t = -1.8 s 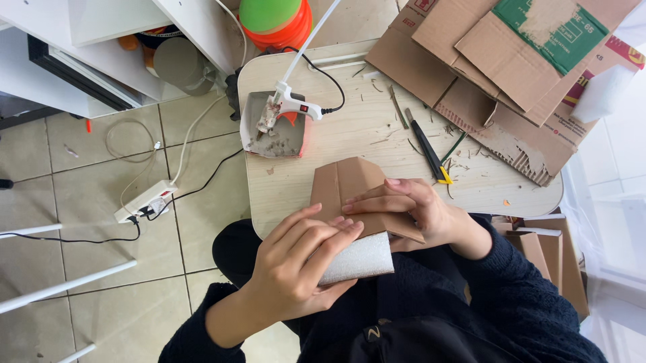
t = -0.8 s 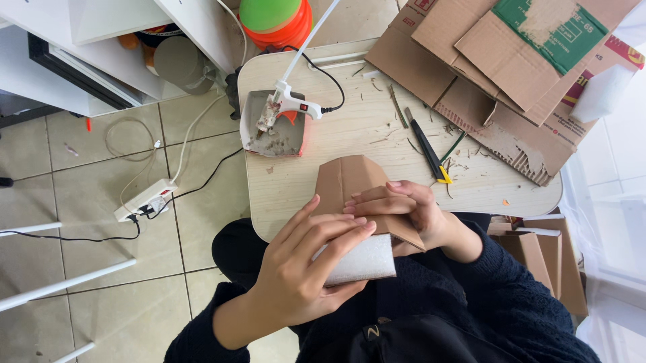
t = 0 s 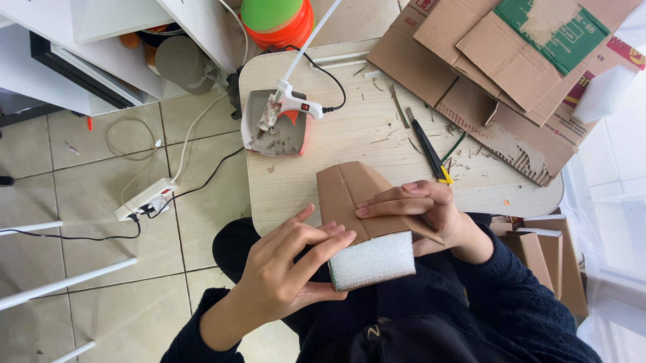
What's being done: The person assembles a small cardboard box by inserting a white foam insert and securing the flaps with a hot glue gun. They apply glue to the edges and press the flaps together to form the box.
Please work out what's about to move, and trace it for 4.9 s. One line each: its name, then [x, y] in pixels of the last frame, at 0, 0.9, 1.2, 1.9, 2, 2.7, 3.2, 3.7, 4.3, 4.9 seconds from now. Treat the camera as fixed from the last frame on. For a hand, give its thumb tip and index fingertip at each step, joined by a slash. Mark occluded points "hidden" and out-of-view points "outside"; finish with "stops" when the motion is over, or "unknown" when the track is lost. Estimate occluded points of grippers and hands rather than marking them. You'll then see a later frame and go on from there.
cardboard box with white foam insert: [367, 226] [357, 224] [353, 217] [351, 215] [356, 219] [355, 228] [364, 213] [368, 213] [351, 225] [321, 222]
left hand: [360, 290]/[348, 235] [342, 248]/[381, 241] [324, 269]/[338, 218] [354, 295]/[350, 223] [343, 291]/[343, 225] [361, 263]/[353, 219] [343, 289]/[301, 206] [332, 243]/[328, 212] [367, 263]/[323, 194] [302, 215]/[274, 186]
right hand: [400, 252]/[408, 201] [386, 254]/[381, 207] [392, 230]/[355, 216] [394, 251]/[398, 205] [406, 254]/[399, 194] [373, 258]/[383, 189] [384, 243]/[409, 174] [382, 238]/[419, 172] [361, 246]/[397, 159] [383, 159]/[393, 158]

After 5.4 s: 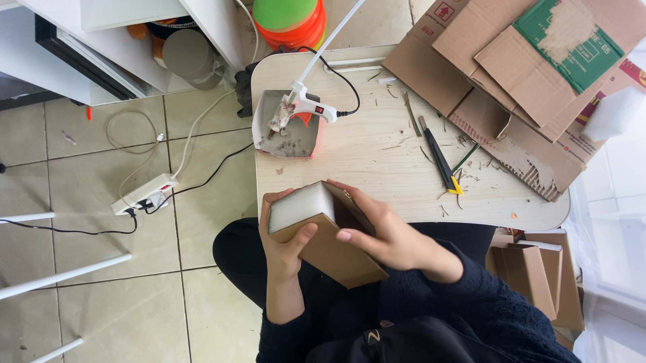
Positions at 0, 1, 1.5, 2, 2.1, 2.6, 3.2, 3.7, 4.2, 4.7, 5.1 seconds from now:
cardboard box with white foam insert: [325, 230] [340, 263] [362, 277] [374, 276] [371, 279] [367, 276] [331, 250] [322, 241] [317, 249] [325, 241] [320, 230]
left hand: [314, 225]/[292, 195] [373, 282]/[319, 244] [399, 306]/[339, 253] [407, 310]/[336, 240] [404, 313]/[343, 242] [402, 304]/[344, 239] [329, 250]/[293, 209] [328, 261]/[310, 229] [303, 244]/[298, 212] [263, 244]/[283, 212] [241, 250]/[269, 208]
right hand: [336, 228]/[328, 181] [384, 267]/[374, 235] [404, 292]/[402, 248] [410, 293]/[420, 250] [411, 298]/[415, 255] [405, 293]/[415, 252] [356, 284]/[357, 198] [359, 283]/[352, 210] [391, 284]/[353, 236] [431, 276]/[362, 236] [375, 279]/[398, 221]

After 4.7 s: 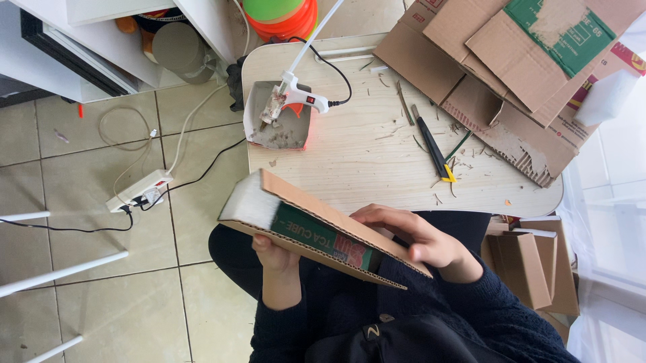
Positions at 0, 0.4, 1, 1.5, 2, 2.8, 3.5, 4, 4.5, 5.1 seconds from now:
cardboard box with white foam insert: [315, 228] [311, 218] [301, 217] [297, 215] [294, 170] [259, 252] [283, 231] [284, 234] [289, 237] [288, 238]
white hot glue gun: [292, 95] [292, 95] [292, 95] [292, 95] [292, 95] [292, 95] [290, 87] [336, 116] [323, 126] [313, 133]
left hand: [253, 232]/[273, 200] [230, 238]/[258, 197] [277, 248]/[286, 196] [325, 260]/[320, 205] [351, 214]/[332, 216] [245, 288]/[234, 265] [247, 184]/[249, 184] [260, 176]/[265, 174] [255, 177]/[266, 168] [251, 176]/[265, 172]
right hand: [419, 258]/[353, 223] [366, 265]/[389, 207] [359, 264]/[383, 218] [353, 263]/[381, 222] [422, 178]/[431, 183] [352, 169]/[359, 159] [300, 107]/[310, 86] [347, 135]/[352, 106] [337, 139]/[340, 117] [330, 140]/[332, 122]

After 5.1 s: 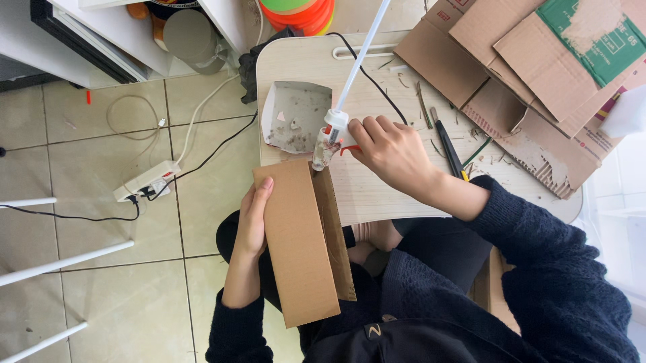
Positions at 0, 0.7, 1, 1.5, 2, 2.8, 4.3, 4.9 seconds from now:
white hot glue gun: [336, 137] [335, 127] [338, 123] [343, 130] [338, 135] [343, 131] [342, 122] [338, 123]

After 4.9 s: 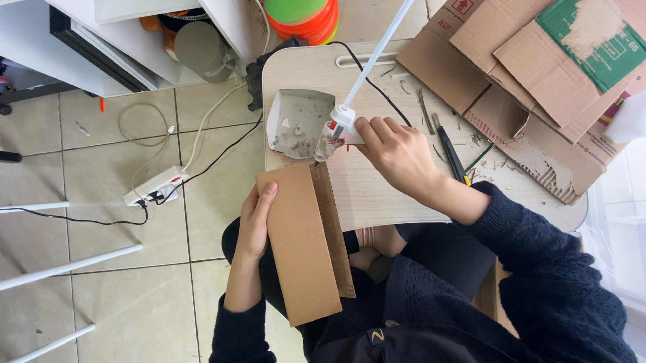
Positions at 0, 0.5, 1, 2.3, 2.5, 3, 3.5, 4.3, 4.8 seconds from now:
cardboard box with white foam insert: [306, 242] [304, 242] [293, 241] [262, 240] [275, 239] [314, 253] [323, 247] [337, 259] [342, 265]
white hot glue gun: [340, 129] [349, 136] [342, 126] [315, 103] [315, 105] [328, 105] stops
left hand: [274, 183]/[283, 179] [272, 183]/[280, 181] [259, 186]/[269, 182] [226, 225]/[229, 209] [249, 247]/[246, 209] [310, 286]/[289, 225] [319, 279]/[294, 220] [342, 290]/[312, 228] [343, 317]/[319, 243]
right hand: [359, 139]/[361, 125] [368, 143]/[370, 131] [356, 136]/[362, 120] [317, 123]/[332, 103] [324, 133]/[326, 128] [411, 216]/[366, 204] [394, 272]/[388, 228] [386, 289]/[386, 246] [378, 305]/[390, 264]

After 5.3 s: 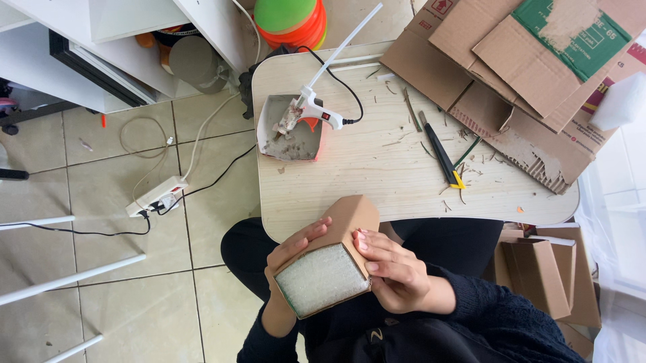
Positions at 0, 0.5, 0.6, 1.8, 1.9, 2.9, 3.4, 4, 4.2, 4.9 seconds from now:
cardboard box with white foam insert: [326, 258] [322, 268] [322, 268] [326, 262] [326, 263] [330, 258] [332, 262] [333, 269] [334, 274] [336, 278]
left hand: [307, 277]/[306, 242] [325, 306]/[309, 236] [324, 306]/[308, 237] [350, 286]/[318, 237] [351, 286]/[317, 239] [348, 285]/[323, 234] [353, 285]/[323, 234] [354, 296]/[326, 243] [354, 302]/[326, 251] [354, 306]/[328, 254]
right hand: [370, 276]/[371, 268] [363, 279]/[365, 273] [358, 281]/[363, 275] [361, 267]/[367, 254] [361, 270]/[366, 256] [369, 280]/[365, 267] [369, 278]/[367, 255] [378, 283]/[373, 273] [378, 285]/[375, 276] [382, 287]/[376, 279]

